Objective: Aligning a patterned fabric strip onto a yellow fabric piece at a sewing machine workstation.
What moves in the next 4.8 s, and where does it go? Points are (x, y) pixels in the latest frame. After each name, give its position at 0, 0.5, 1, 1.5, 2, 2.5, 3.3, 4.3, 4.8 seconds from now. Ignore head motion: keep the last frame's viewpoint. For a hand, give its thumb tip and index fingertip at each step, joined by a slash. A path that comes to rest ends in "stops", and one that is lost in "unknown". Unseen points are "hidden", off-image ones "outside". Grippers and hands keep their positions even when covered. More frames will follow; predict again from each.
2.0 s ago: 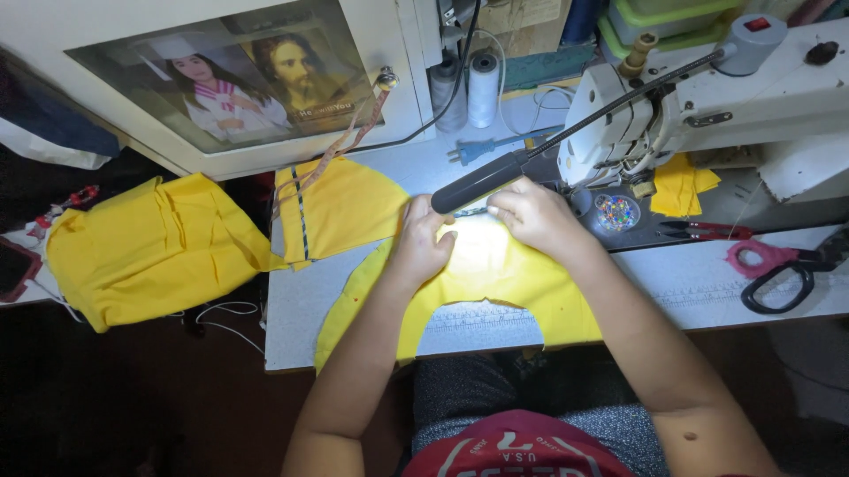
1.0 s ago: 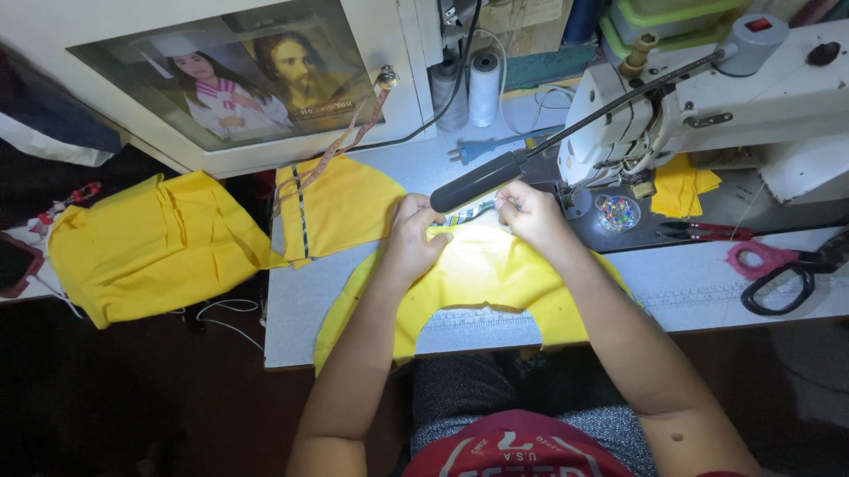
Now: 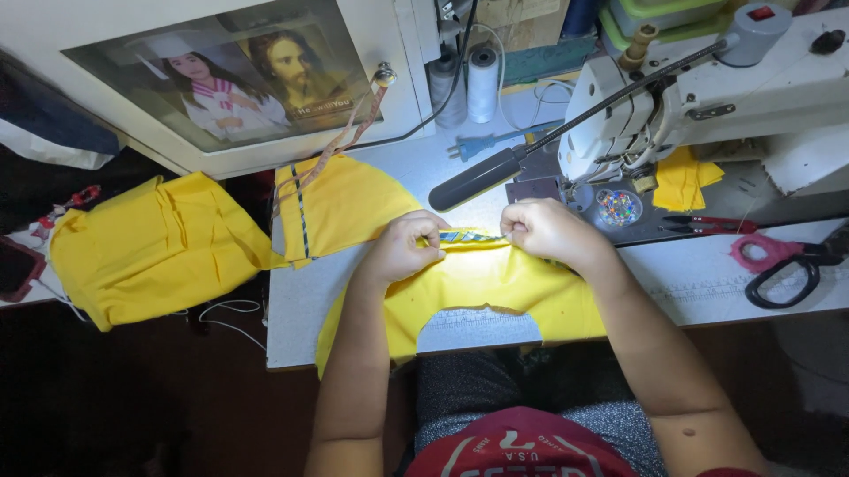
curved yellow fabric piece: (478, 277) (478, 279) (478, 279) (477, 279) (474, 278) (470, 279) (469, 274) (486, 255) (490, 255)
blue plaid fabric strip: (471, 237) (473, 238) (478, 237) (484, 236) (493, 237) (480, 234) hidden (609, 251) (622, 253)
left hand: (440, 253)/(433, 249) (445, 249)/(437, 246) (442, 239)/(440, 232) (450, 238)/(453, 215) (447, 238)/(447, 216) (446, 234)/(447, 216) (447, 232)/(445, 219) (466, 229)/(462, 199) (466, 220)/(471, 194)
right hand: (510, 233)/(509, 236) (510, 233)/(502, 229) (511, 241)/(510, 240) (513, 242)/(499, 233) (490, 248)/(485, 224) (491, 240)/(496, 241) (491, 237)/(502, 241) (487, 210)/(490, 208) (495, 213)/(495, 204)

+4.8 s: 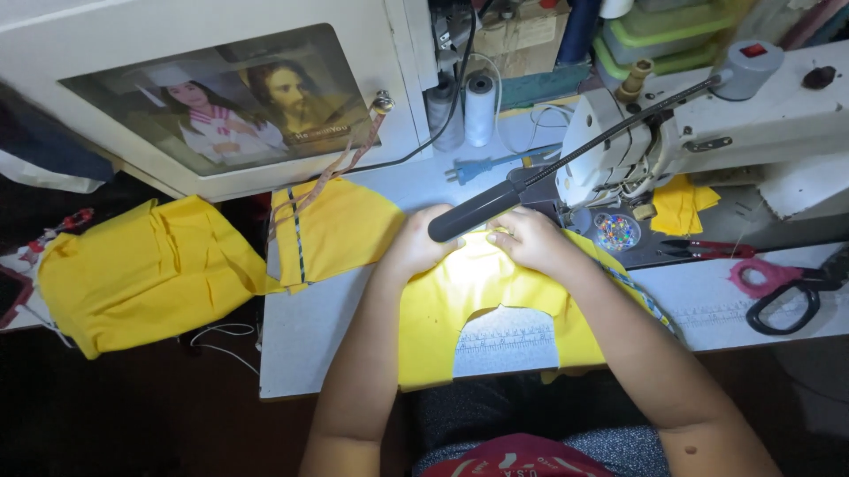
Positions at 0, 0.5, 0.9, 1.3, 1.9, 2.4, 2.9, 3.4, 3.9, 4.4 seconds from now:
blue plaid fabric strip: (618, 277) (617, 270) (617, 271) (617, 269) (615, 275) (617, 278) (608, 270) (606, 273) (617, 277) (491, 222)
left hand: (461, 244)/(466, 217) (464, 244)/(468, 211) (464, 242)/(463, 214) (462, 246)/(459, 217) (465, 242)/(467, 207) (467, 240)/(468, 206) (469, 236)/(470, 208) (472, 234)/(461, 224) (470, 231)/(471, 206) (433, 249)/(443, 223)

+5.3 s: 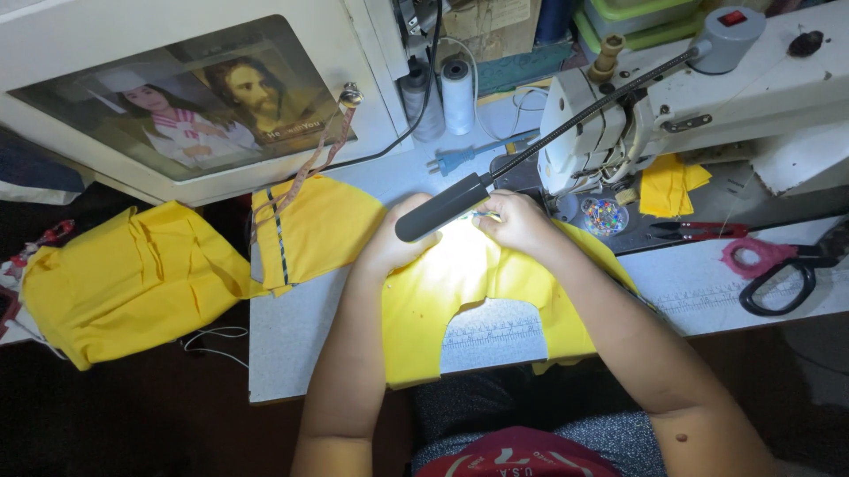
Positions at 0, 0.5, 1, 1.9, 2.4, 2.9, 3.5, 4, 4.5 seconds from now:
curved yellow fabric piece: (479, 266) (481, 268) (481, 269) (482, 268) (483, 271) (499, 267) (496, 267) (474, 270) (471, 268)
blue plaid fabric strip: (488, 216) (623, 282) (624, 281) (619, 277) (629, 286) (518, 227) (578, 262) (585, 268) (569, 258)
left hand: (432, 238)/(441, 212) (452, 228)/(455, 203) (458, 224)/(461, 201) (438, 227)/(448, 203) (462, 228)/(457, 197) (460, 228)/(460, 207) (460, 229)/(460, 207) (455, 229)/(455, 202) (447, 223)/(452, 206)
right hand: (478, 220)/(476, 212) (481, 220)/(477, 214) (481, 221)/(476, 214) (479, 222)/(475, 214) (480, 223)/(477, 215) (538, 245)/(531, 235) (610, 231)/(619, 233) (486, 242)/(486, 241) (484, 235)/(483, 235)

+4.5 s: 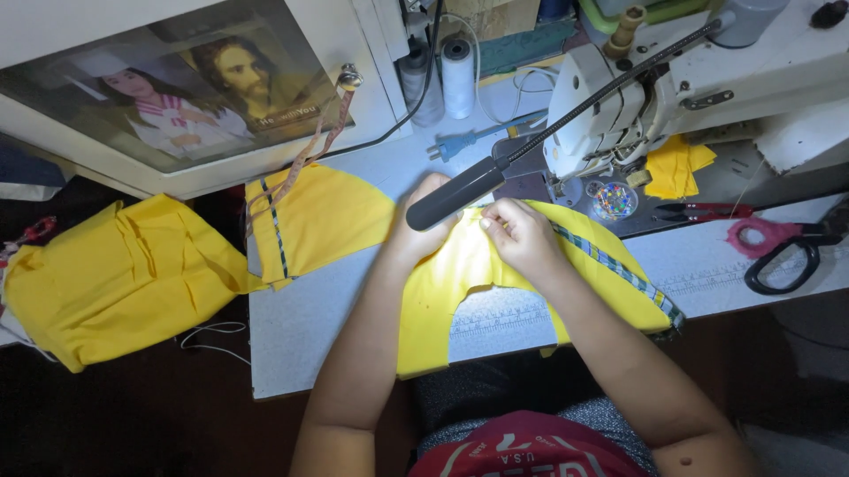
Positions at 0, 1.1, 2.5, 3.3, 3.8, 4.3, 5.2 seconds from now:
curved yellow fabric piece: (478, 256) (472, 262) (469, 263) (468, 262) (490, 252) (510, 272) (511, 271)
blue plaid fabric strip: (578, 242) (577, 242) (575, 242) (576, 246) (608, 273) (598, 259) (611, 270)
left hand: (452, 210)/(456, 192) (455, 208)/(456, 192) (457, 214)/(456, 193) (465, 215)/(457, 189) (451, 209)/(452, 197) (487, 309)/(484, 265) (508, 314)/(493, 264)
right hand: (489, 221)/(488, 221) (476, 231)/(479, 234) (470, 235)/(472, 234) (466, 229)/(473, 231) (513, 261)/(516, 242) (532, 326)/(524, 282) (531, 227)/(527, 223)

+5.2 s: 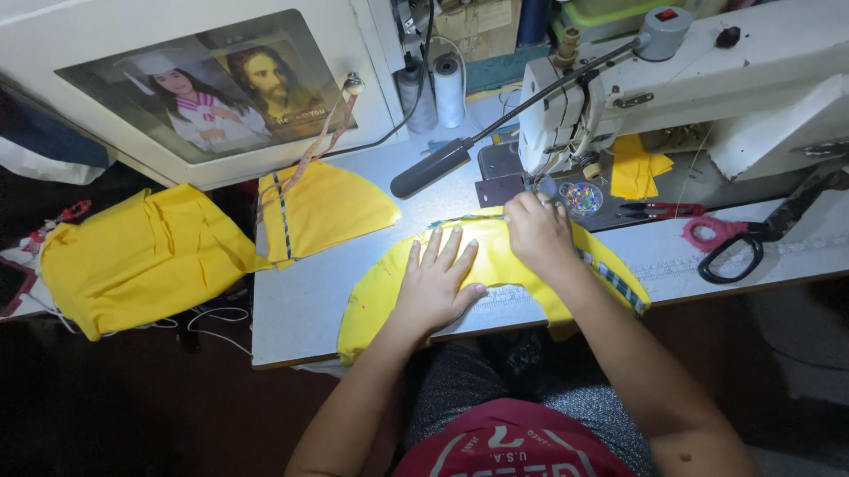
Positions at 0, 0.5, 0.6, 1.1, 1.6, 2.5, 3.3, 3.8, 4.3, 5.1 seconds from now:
curved yellow fabric piece: (491, 254) (489, 253) (489, 252) (489, 254) (489, 259) (484, 263) (483, 264) (479, 266) stops
blue plaid fabric strip: (581, 256) (478, 207) (478, 206) (480, 203) (481, 215) (477, 220) (475, 222) (469, 225) stops
left hand: (485, 287)/(474, 246) (461, 245)/(456, 239) (461, 240)/(458, 225) (459, 232)/(456, 227) (449, 234)/(448, 239) (438, 235)/(437, 222) (448, 219)/(444, 218) (444, 217)/(445, 210) (438, 234)/(447, 214) (443, 234)/(453, 216)
right hand: (510, 217)/(508, 215) (503, 197)/(504, 199) (502, 198)/(502, 199) (501, 191)/(498, 194) (510, 204)/(505, 215) (509, 213)/(513, 212) (496, 215)/(488, 213) (490, 222)/(487, 218) (487, 229)/(488, 233) (491, 224)/(487, 221)

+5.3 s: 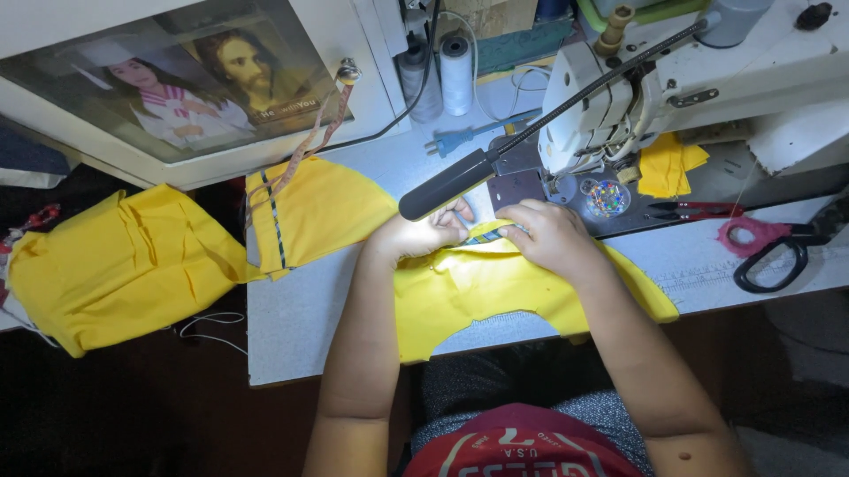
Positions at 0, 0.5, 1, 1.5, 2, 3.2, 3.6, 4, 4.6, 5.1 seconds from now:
blue plaid fabric strip: (487, 237) (488, 237) (493, 230) (496, 226) (505, 223) hidden (432, 239) hidden hidden hidden
left hand: (460, 235)/(470, 220) (469, 237)/(487, 216) (478, 237)/(486, 216) (478, 237)/(486, 214) (469, 232)/(486, 212) (436, 256)/(447, 226) (419, 260)/(426, 238) (415, 250)/(428, 234) (477, 227)/(467, 233) (490, 227)/(479, 225)
right hand: (505, 229)/(499, 216) (504, 229)/(500, 225) (506, 224)/(507, 223) (494, 238)/(496, 219) (501, 229)/(511, 229) (496, 226)/(500, 225) (496, 227)/(499, 225) (495, 225)/(497, 220) stops

